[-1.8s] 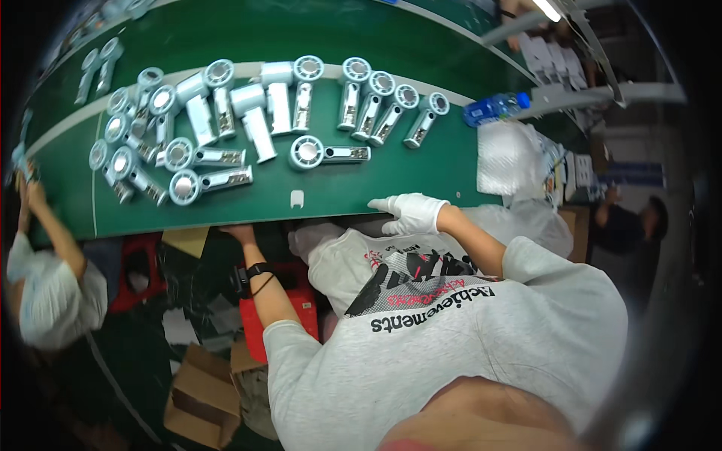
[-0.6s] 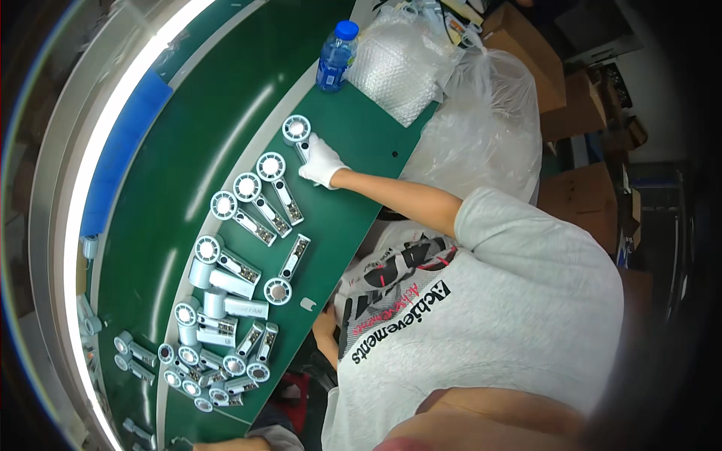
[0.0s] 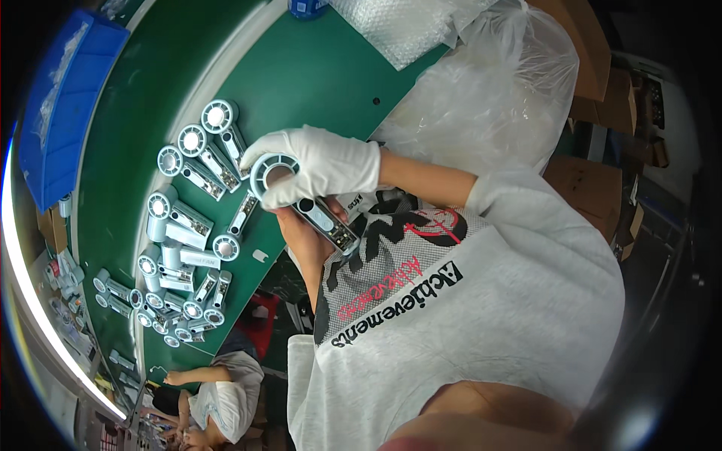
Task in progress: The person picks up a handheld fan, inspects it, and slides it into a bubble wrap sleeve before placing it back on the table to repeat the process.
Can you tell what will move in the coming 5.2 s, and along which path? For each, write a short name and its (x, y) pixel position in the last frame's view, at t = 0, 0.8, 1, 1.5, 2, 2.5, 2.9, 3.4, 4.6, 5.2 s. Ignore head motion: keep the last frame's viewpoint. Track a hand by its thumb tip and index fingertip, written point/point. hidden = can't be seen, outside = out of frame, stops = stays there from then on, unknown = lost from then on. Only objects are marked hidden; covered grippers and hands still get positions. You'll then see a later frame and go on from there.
light blue handheld fan: (302, 203) (312, 186) (282, 177) (272, 227) (229, 211) (238, 172) (298, 121) (449, 99) (196, 17) outside
bubble wrap sleeve: hidden hidden hidden hidden hidden hidden hidden (380, 32) outside outside
stack of bubble wrap sleeves: (400, 23) (400, 23) (400, 23) (400, 23) (400, 23) (400, 23) (400, 23) (400, 23) (400, 23) outside
left hand: (257, 207)/(308, 182) (336, 192)/(284, 169) (325, 190)/(257, 172) (200, 292)/(208, 259) (190, 210)/(210, 170) (180, 186)/(210, 118) (359, 40)/(356, 27) (389, 70)/(384, 61) outside (373, 37)/outside
right hand: (273, 181)/(259, 156) (287, 166)/(254, 142) (266, 192)/(241, 144) (270, 243)/(220, 202) (315, 259)/(268, 259) (296, 214)/(277, 190) (316, 92)/(285, 112) (466, 105)/(445, 105) (416, 5)/outside (423, 40)/(421, 16)

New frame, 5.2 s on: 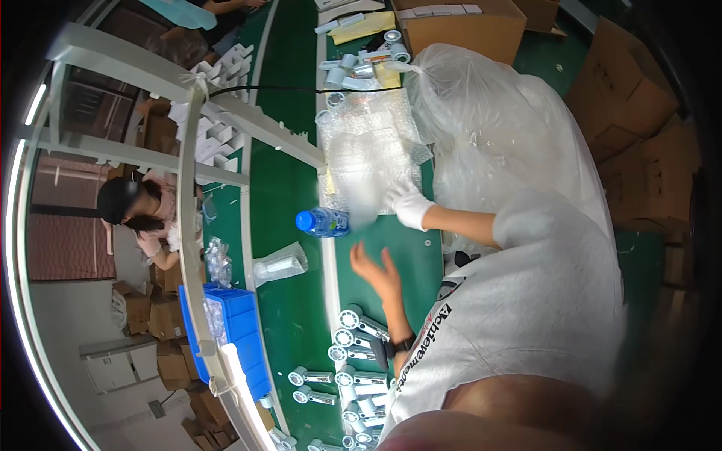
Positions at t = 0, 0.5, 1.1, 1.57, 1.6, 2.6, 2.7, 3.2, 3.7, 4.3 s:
light blue handheld fan: (309, 377) (309, 377) (309, 377) (309, 377) (309, 377) (298, 330) (315, 331) (358, 366) (358, 373) (365, 365)
stack of bubble wrap sleeves: (367, 152) (371, 169) (365, 200) (368, 196) (369, 199) (379, 243) stops
left hand: (381, 248)/(357, 241) (399, 228)/(370, 212) (403, 237)/(365, 233) (407, 225)/(365, 213) (409, 225)/(367, 214) (324, 321)/(301, 326) (347, 320)/(315, 323) (391, 341)/(361, 339) (387, 344)/(356, 363) (357, 365)/(362, 342)
right hand: (404, 212)/(390, 198) (355, 130)/(350, 106) (368, 179)/(366, 153) (374, 164)/(363, 153) (377, 166)/(366, 156) (338, 312)/(327, 302) (325, 320)/(312, 308) (350, 345)/(341, 341) (360, 363)/(346, 351) (403, 372)/(391, 374)

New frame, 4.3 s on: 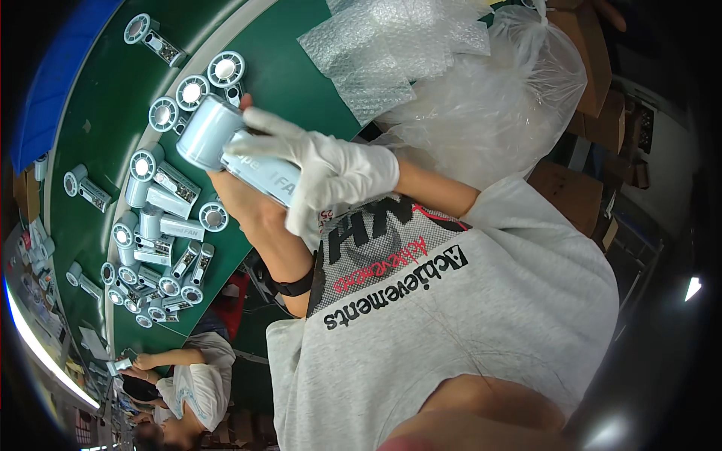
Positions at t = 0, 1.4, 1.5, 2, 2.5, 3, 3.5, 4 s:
light blue handheld fan: (239, 152) (400, 93) (419, 89) (469, 80) (362, 88) outside outside outside
light blue handheld fan: (153, 39) (153, 39) (153, 39) (153, 39) (153, 39) (153, 39) outside (275, 124)
bubble wrap sleeve: (352, 73) (312, 52) (309, 61) (314, 65) (278, 73) outside outside outside
left hand: (192, 150)/(227, 113) (336, 92)/(328, 96) (340, 91)/(332, 94) (305, 73)/(301, 65) (295, 91)/(295, 93) (214, 12)/(211, 12) outside (255, 75)/(317, 82)
right hand: (296, 219)/(272, 211) (404, 127)/(379, 122) (416, 124)/(391, 122) (450, 119)/(428, 115) (348, 128)/(349, 100) outside outside (265, 47)/(247, 46)

